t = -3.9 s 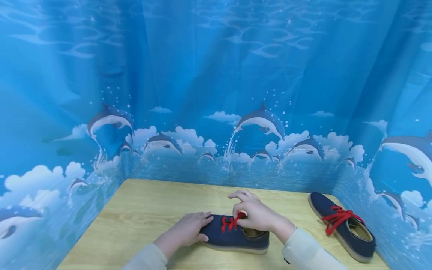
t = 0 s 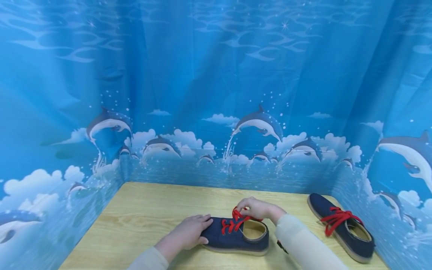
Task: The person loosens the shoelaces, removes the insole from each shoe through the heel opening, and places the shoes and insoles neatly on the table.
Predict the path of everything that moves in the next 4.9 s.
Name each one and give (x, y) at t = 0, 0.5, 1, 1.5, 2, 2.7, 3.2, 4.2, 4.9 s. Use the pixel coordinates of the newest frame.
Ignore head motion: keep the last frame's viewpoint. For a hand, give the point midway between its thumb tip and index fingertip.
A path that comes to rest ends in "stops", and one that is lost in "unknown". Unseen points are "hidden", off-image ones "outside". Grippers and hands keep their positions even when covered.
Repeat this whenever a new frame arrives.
red shoelace: (238, 218) (239, 211) (240, 208) (238, 215) stops
right hand: (238, 215) (241, 200) (241, 179) (230, 188) (236, 191) (244, 202) (250, 214) (252, 221) (253, 224)

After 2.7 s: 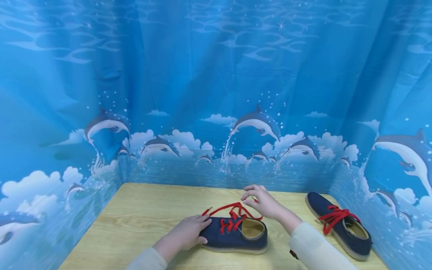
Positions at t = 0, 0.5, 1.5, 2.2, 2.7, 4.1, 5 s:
tan insole: (252, 232) (252, 232) (252, 232) (251, 234) (250, 235) (243, 240) (240, 242)
left hand: (210, 232) (210, 232) (210, 229) (209, 224) (208, 221) (212, 206) (212, 210)
right hand: (242, 201) (249, 213) (250, 220) (251, 223) (252, 223) (247, 233) (244, 236)

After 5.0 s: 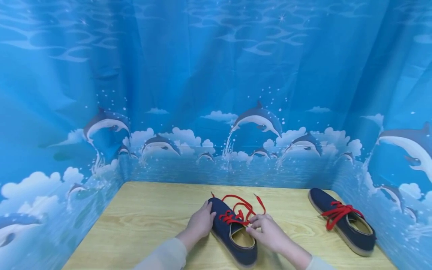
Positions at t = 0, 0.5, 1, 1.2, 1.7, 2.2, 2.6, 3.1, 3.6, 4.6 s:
tan insole: (242, 239) (237, 238) (233, 238) (231, 238) stops
left hand: (214, 207) (217, 202) (218, 200) (219, 200) (218, 201) (219, 208) (222, 217) (221, 220) (214, 220) (220, 217)
right hand: (247, 233) (243, 234) (239, 234) (237, 235) (238, 233) (240, 225) (236, 223) (236, 223) (242, 221) (238, 221)

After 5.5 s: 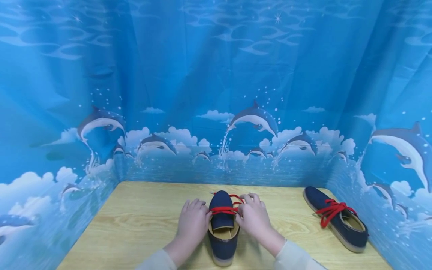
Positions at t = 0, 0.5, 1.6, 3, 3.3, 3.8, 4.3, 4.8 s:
tan insole: (224, 234) hidden (225, 235) (224, 235) (224, 235) (226, 236) (233, 235) (238, 233)
left hand: (209, 214) (204, 218) (213, 220) (215, 193) (217, 194) (217, 197) (213, 200) (211, 202)
right hand: (239, 218) (242, 220) (236, 220) (237, 228) (237, 229) (238, 232) (244, 228) (246, 225)

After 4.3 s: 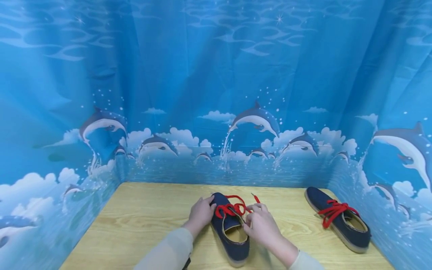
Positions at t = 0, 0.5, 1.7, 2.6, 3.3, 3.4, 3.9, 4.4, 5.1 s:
tan insole: (236, 235) (241, 233) (245, 228) (246, 225) (246, 223) (246, 223) (243, 220) stops
left hand: (215, 200) (212, 202) (212, 203) (209, 202) (207, 207) (206, 208) (201, 212) (201, 213) (206, 214)
right hand: (246, 229) (248, 226) (252, 226) (254, 219) (256, 220) (255, 219) (251, 217) (251, 215) (245, 213)

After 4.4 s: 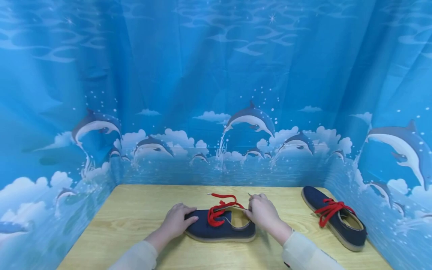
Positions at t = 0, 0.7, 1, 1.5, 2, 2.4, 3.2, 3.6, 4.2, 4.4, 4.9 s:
left hand: (197, 214) (202, 215) (204, 220) stops
right hand: (247, 215) (241, 213) (235, 218) (232, 223) (234, 223) (234, 223) (235, 212) (240, 206) (235, 201) (234, 206) (236, 206)

